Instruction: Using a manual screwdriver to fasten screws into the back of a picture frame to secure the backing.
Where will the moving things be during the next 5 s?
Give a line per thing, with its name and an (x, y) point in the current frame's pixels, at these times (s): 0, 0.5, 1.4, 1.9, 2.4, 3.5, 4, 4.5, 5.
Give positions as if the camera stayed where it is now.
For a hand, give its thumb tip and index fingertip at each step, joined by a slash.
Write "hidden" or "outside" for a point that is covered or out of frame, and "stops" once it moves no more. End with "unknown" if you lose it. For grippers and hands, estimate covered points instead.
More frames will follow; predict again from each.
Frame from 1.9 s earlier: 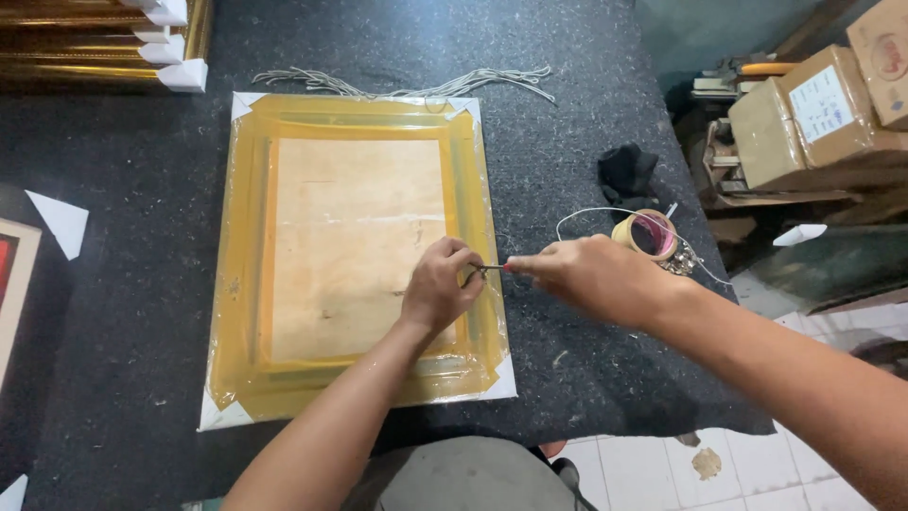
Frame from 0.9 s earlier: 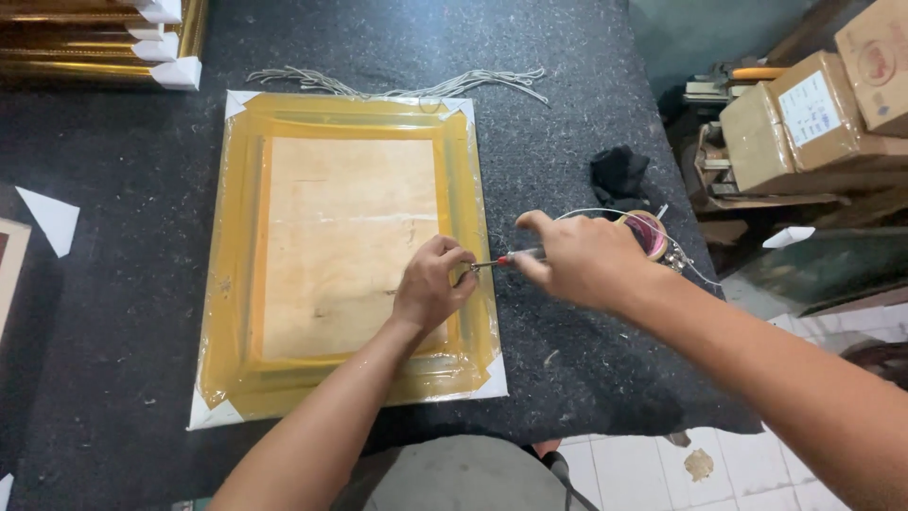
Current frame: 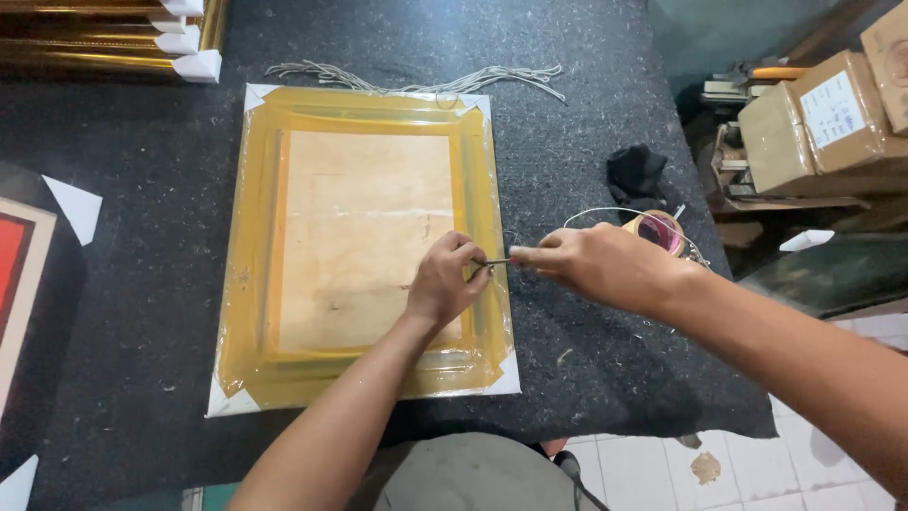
right hand: (553, 269)/(521, 259) (569, 268)/(540, 269) (535, 242)/(529, 242) (546, 270)/(518, 261) (581, 272)/(534, 265) (522, 256)/(518, 242) (561, 270)/(528, 278) (531, 260)/(529, 239) (523, 241)/(514, 237)

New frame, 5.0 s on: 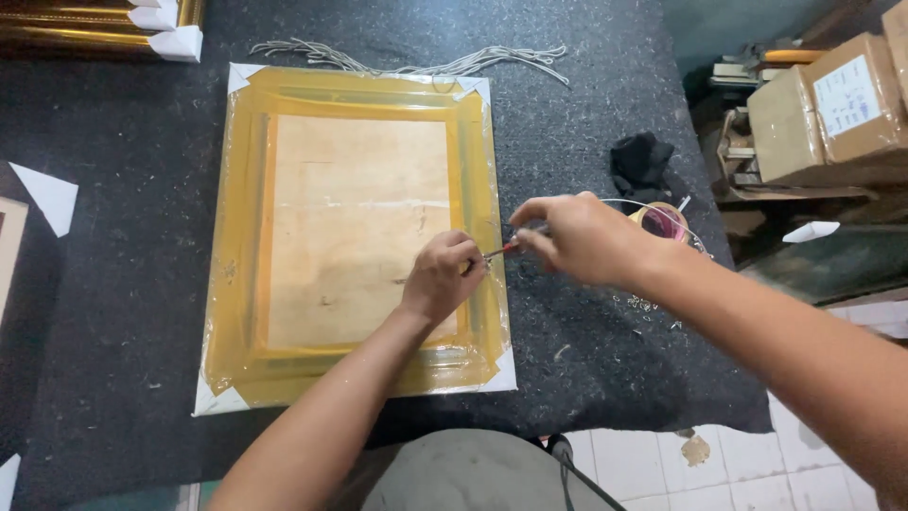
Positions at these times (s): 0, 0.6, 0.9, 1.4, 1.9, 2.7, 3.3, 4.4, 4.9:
screwdriver with clear handle and red collar: (518, 243) (511, 254) (517, 250) (515, 258) (523, 250) (530, 257) (517, 256) (530, 255) (525, 253)
left hand: (478, 264)/(472, 267) (476, 264)/(473, 266) (480, 267)/(477, 267) (469, 281)/(481, 264) stops
right hand: (521, 237)/(511, 232) (562, 257)/(523, 258) (526, 241)/(521, 234) (555, 272)/(521, 264) (572, 269)/(525, 226) (586, 271)/(544, 249) (525, 266)/(517, 241) (574, 274)/(544, 244) (534, 259)/(531, 244)

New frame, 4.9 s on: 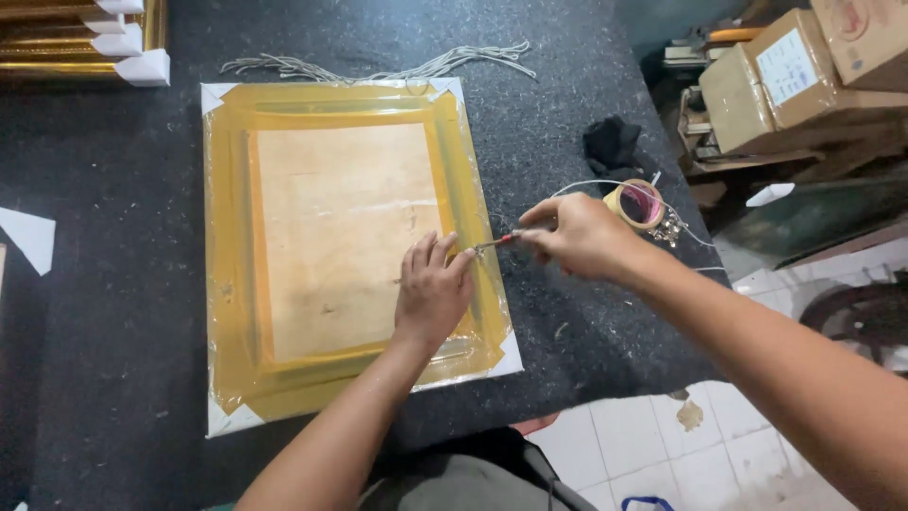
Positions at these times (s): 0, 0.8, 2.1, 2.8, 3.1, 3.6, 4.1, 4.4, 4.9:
left hand: (464, 271)/(472, 255) (464, 270)/(469, 249) (461, 272)/(467, 255) (463, 272)/(469, 255) (462, 271)/(470, 254) (464, 272)/(469, 251) (471, 253)/(470, 255) (476, 252)/(472, 255) (402, 222)/(444, 252)
right hand: (525, 242)/(519, 228) (510, 238)/(506, 213) (549, 248)/(528, 257) (551, 251)/(520, 242) (506, 243)/(491, 238) (538, 239)/(514, 209) (542, 231)/(507, 233) (543, 235)/(509, 233) (547, 241)/(513, 240)

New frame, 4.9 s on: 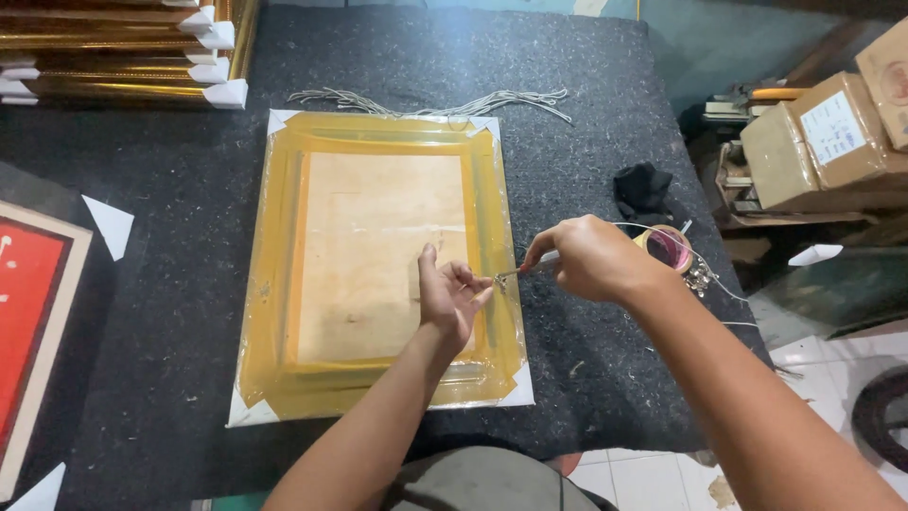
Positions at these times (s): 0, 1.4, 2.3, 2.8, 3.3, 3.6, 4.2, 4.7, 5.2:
left hand: (429, 246)/(465, 278) (492, 284)/(490, 281) stops
right hand: (562, 275)/(530, 271) (571, 263)/(542, 259) (572, 266)/(537, 274) (526, 258)/(519, 234) (562, 266)/(536, 282) (542, 266)/(513, 257) (574, 266)/(534, 262) (526, 267)/(517, 252) (563, 263)/(537, 248)

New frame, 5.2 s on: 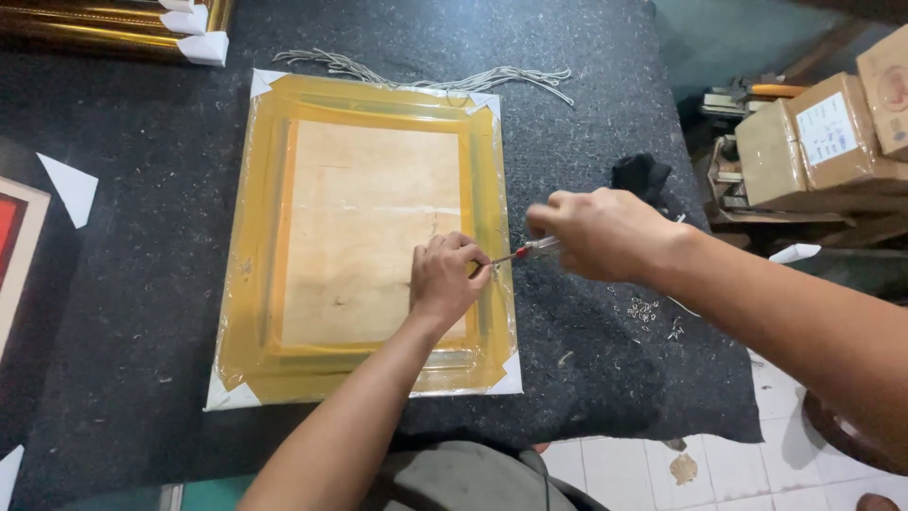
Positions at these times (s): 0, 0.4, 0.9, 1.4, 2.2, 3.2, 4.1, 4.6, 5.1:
left hand: (488, 269)/(483, 267) (489, 267)/(485, 267) (490, 269)/(485, 267) (490, 268)/(484, 268) (487, 291)/(492, 264) stops
right hand: (570, 251)/(545, 234) (551, 255)/(524, 249) (538, 248)/(553, 227) (528, 239)/(522, 228) (492, 232)/(484, 225) (545, 223)/(532, 220) (541, 220)/(528, 221) (541, 221)/(529, 223) (550, 240)/(552, 222)

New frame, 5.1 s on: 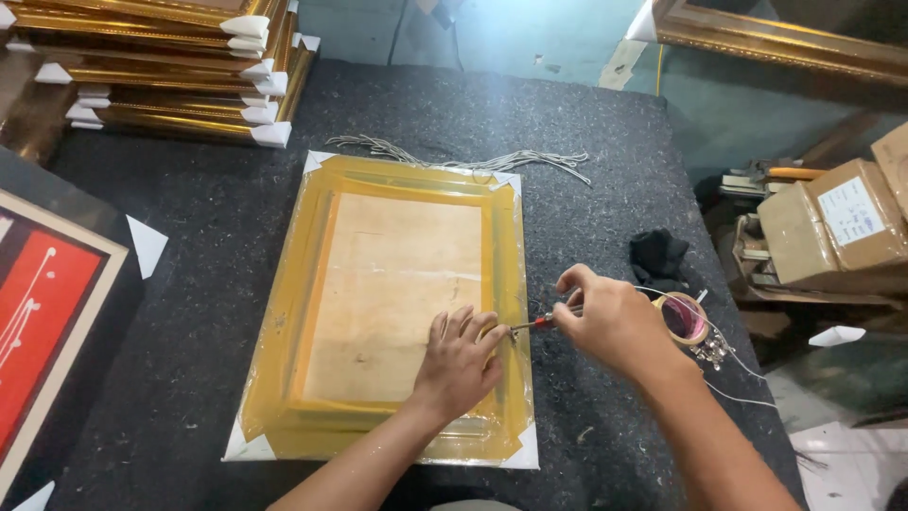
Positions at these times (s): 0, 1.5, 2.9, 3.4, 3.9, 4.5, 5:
right hand: (556, 309)/(559, 292) (555, 291)/(560, 307) (559, 294)/(555, 300) (569, 321)/(538, 320) (551, 323)/(544, 290) (574, 304)/(576, 313) (556, 299)/(555, 315)

